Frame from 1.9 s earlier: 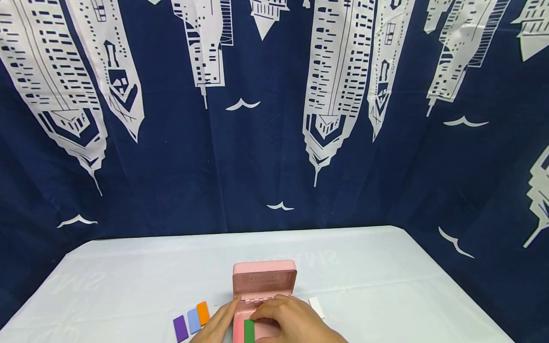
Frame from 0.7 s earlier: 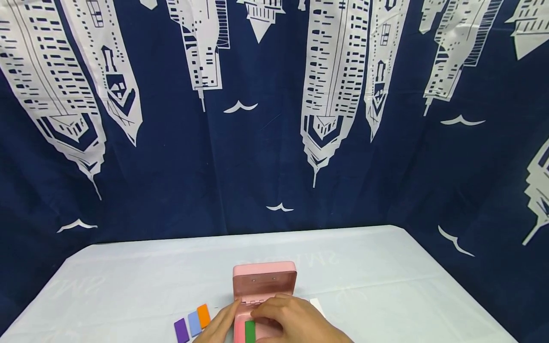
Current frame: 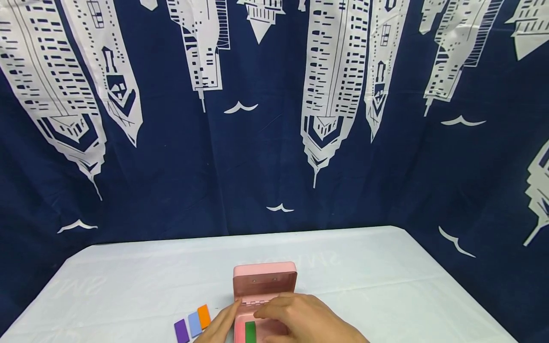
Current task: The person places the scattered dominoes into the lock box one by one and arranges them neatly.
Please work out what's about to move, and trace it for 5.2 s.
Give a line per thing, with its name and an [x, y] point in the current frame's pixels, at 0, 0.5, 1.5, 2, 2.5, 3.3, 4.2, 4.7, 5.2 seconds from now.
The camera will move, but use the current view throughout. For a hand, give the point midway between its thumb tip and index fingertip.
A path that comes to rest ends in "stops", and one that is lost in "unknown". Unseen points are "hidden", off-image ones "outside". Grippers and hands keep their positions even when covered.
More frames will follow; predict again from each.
right hand: [263, 326] [279, 323] [301, 319] [308, 311] [314, 307] [321, 311] [321, 314] [319, 314] [315, 309]

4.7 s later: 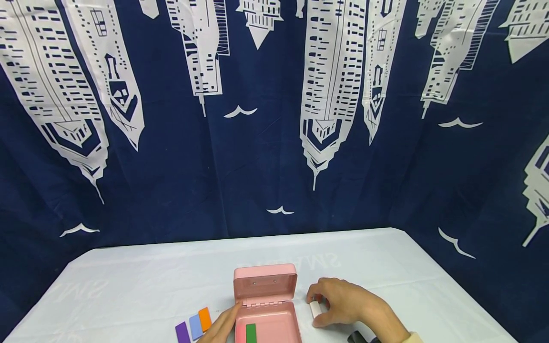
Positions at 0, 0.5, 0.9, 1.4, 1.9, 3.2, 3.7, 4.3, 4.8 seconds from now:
white domino: [316, 309] [314, 305] [313, 304] [311, 306] [307, 306] [303, 307] [299, 311] [295, 314] [293, 315]
right hand: [319, 315] [315, 311] [315, 310] [312, 310] [309, 310] [305, 313] [302, 317] [297, 319] [297, 320]

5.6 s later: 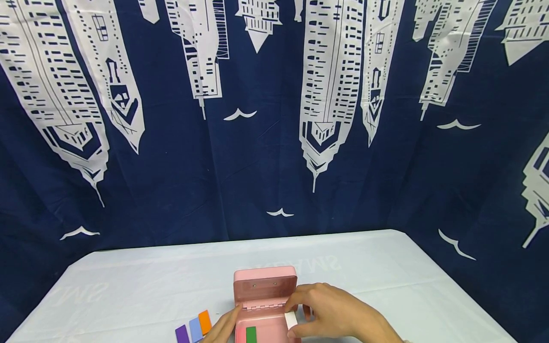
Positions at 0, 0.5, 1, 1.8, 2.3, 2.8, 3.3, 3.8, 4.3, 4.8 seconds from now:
white domino: [291, 320] [289, 321] [288, 324] [282, 328] [278, 331] [276, 333] [275, 334] [272, 335] stops
right hand: [294, 325] [293, 324] [291, 328] [287, 333] [282, 332] [283, 333] [283, 335] [281, 335] [280, 334] [276, 334]

